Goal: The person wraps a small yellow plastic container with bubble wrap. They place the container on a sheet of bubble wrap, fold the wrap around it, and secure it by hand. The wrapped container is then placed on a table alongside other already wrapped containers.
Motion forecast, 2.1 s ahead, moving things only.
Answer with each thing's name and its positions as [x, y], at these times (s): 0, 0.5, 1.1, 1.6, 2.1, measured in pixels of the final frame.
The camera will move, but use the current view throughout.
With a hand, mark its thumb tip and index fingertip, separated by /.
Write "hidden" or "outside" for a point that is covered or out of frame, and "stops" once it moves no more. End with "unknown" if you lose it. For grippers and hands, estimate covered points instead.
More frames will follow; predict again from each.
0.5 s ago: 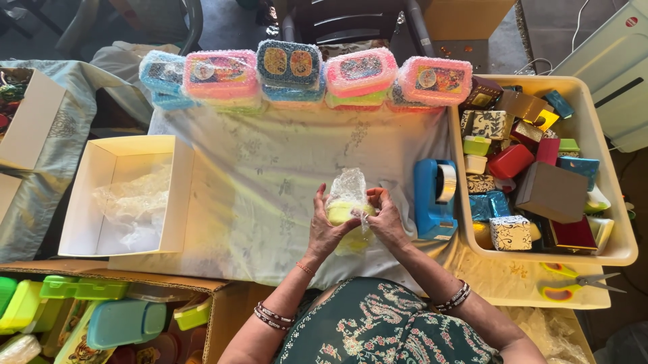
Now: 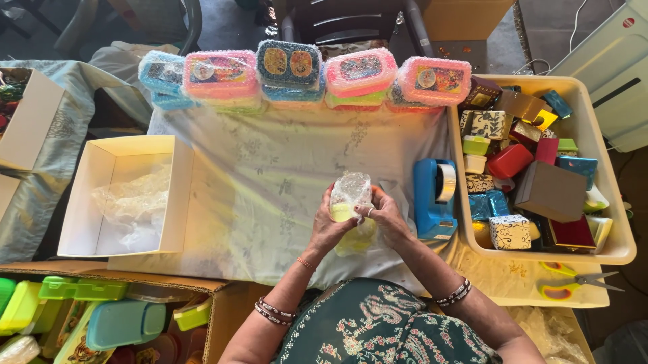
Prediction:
small yellow plastic container: [344, 213] [342, 205] [351, 205] [351, 205] [351, 200]
clear bubble wrap sheet: [351, 195] [353, 208] [359, 213] [357, 211] [354, 204]
left hand: [361, 219]/[336, 183] [348, 209]/[345, 203] [345, 219]/[350, 206] [350, 218]/[358, 207] [349, 211]/[353, 202]
right hand: [358, 208]/[357, 188] [357, 217]/[352, 209] [356, 220]/[358, 202] [359, 223]/[362, 203] [361, 215]/[360, 205]

